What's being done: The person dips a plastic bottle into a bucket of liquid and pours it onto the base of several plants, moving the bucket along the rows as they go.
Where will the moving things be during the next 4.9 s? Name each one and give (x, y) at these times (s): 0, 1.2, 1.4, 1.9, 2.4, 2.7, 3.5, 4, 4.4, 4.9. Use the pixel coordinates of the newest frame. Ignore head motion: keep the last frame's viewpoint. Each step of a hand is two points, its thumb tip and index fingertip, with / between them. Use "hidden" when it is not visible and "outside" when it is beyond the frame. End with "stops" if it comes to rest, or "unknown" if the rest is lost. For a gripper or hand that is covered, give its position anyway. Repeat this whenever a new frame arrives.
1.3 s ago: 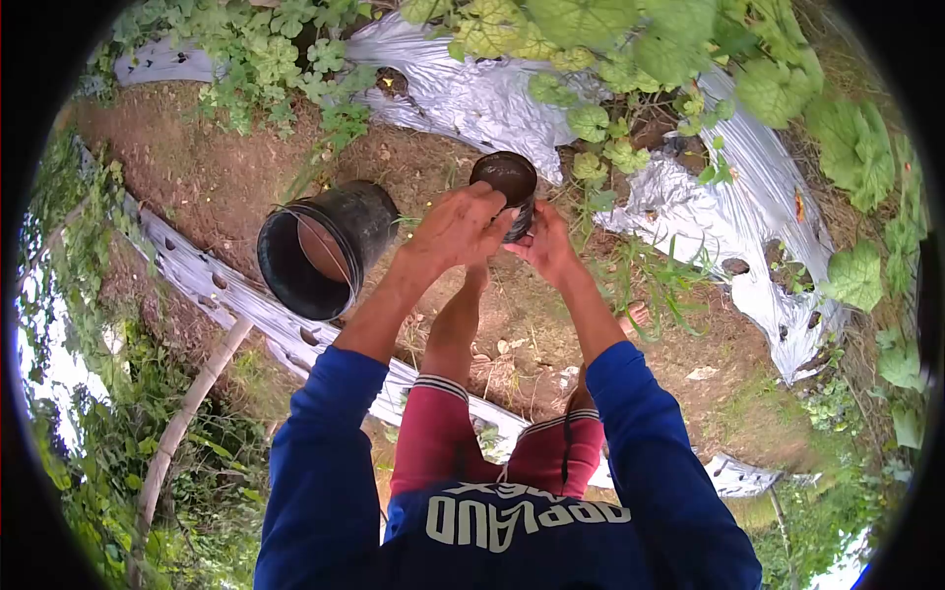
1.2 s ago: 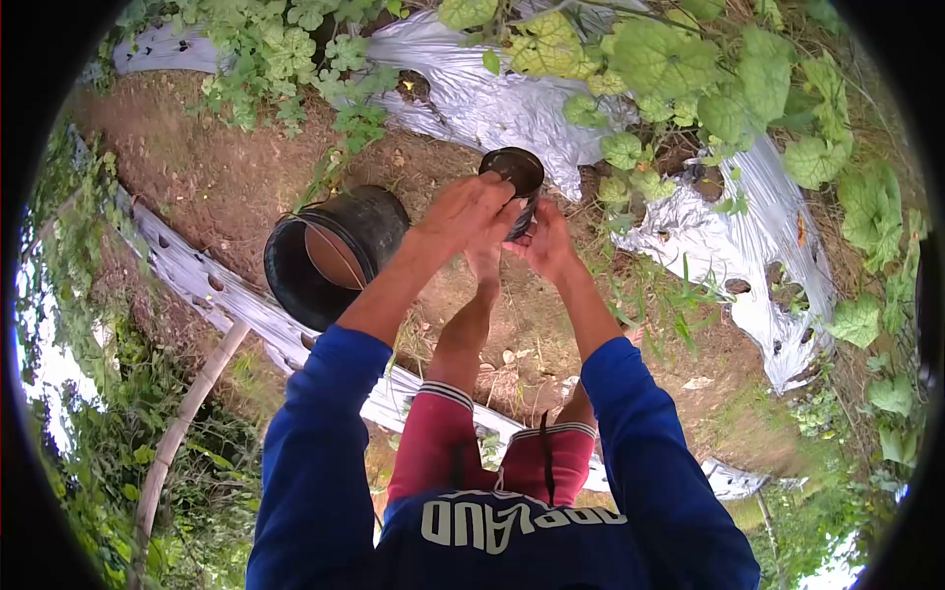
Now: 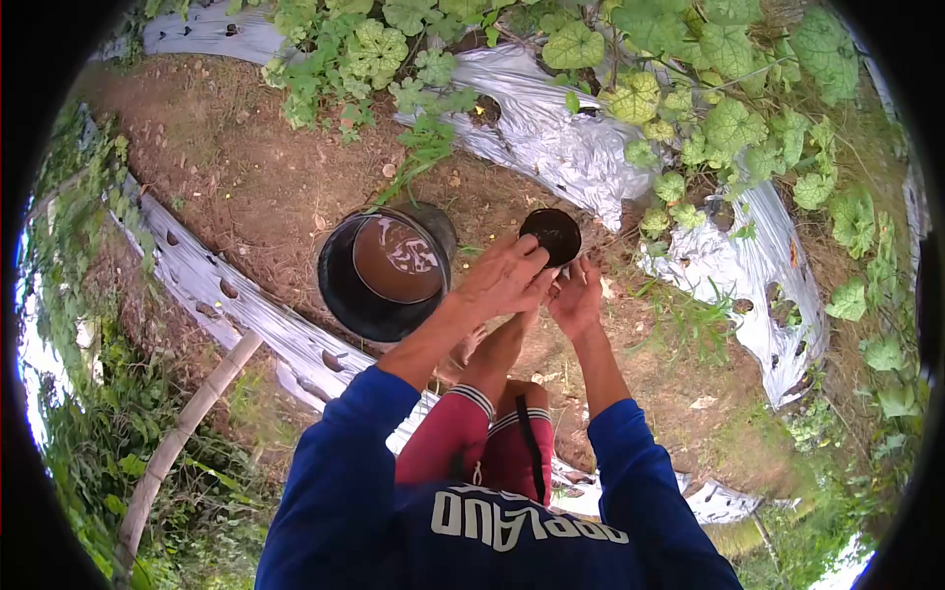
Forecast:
black cut-off plastic bottle: (548, 243) (326, 127) (358, 89) (370, 56) (328, 206) (375, 272) (380, 251) (359, 254) (241, 224) (161, 135)
left hand: (545, 277)/(538, 265) (328, 133)/(321, 128) (377, 87)/(368, 82) (393, 49)/(387, 42) (305, 220)/(307, 212) (378, 276)/(373, 265) (396, 250)/(387, 237) (348, 276)/(342, 266) (224, 249)/(226, 240) (152, 154)/(152, 150)
right hand: (588, 259)/(563, 251) (360, 188)/(358, 186) (344, 185)/(340, 181) (326, 208)/(319, 203) (291, 258)/(285, 246) (267, 272)/(261, 261) (291, 281)/(282, 268) (285, 284)/(279, 275) (284, 278)/(275, 270) (192, 151)/(191, 153)

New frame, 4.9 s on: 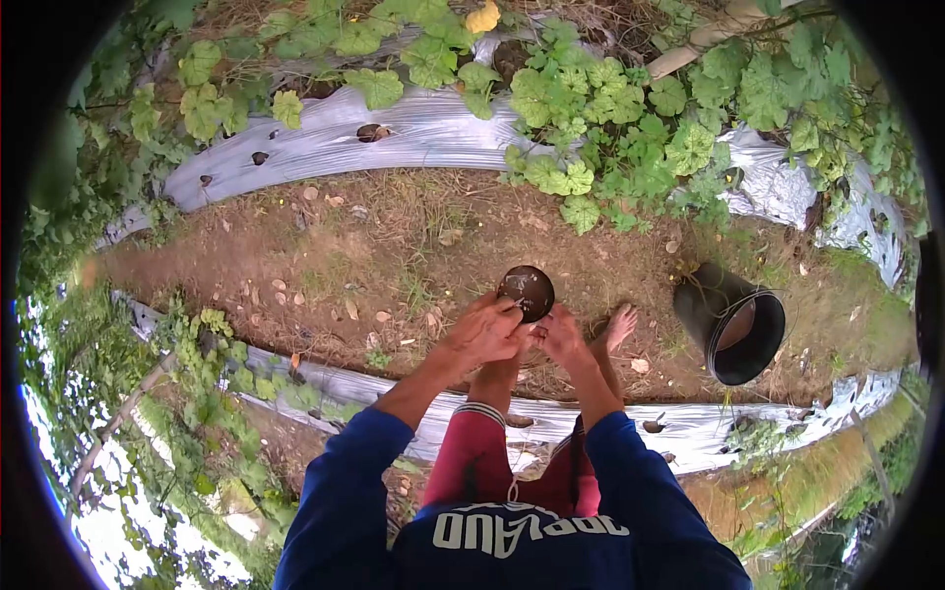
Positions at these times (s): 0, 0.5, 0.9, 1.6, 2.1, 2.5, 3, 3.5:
black cut-off plastic bottle: (524, 296) (449, 166) (457, 117) (402, 133) (365, 160) (448, 94) (450, 76) (322, 155)
left hand: (525, 328)/(513, 322) (444, 191)/(433, 189) (454, 108)/(441, 112) (389, 145)/(381, 144) (351, 174)/(345, 173) (433, 103)/(426, 104) (437, 84)/(430, 84) (311, 168)/(304, 168)
right hand: (555, 301)/(537, 303) (485, 171)/(471, 174) (489, 131)/(479, 143) (440, 130)/(429, 134) (384, 171)/(374, 169) (455, 117)/(430, 122) (462, 95)/(436, 101) (346, 151)/(345, 158)

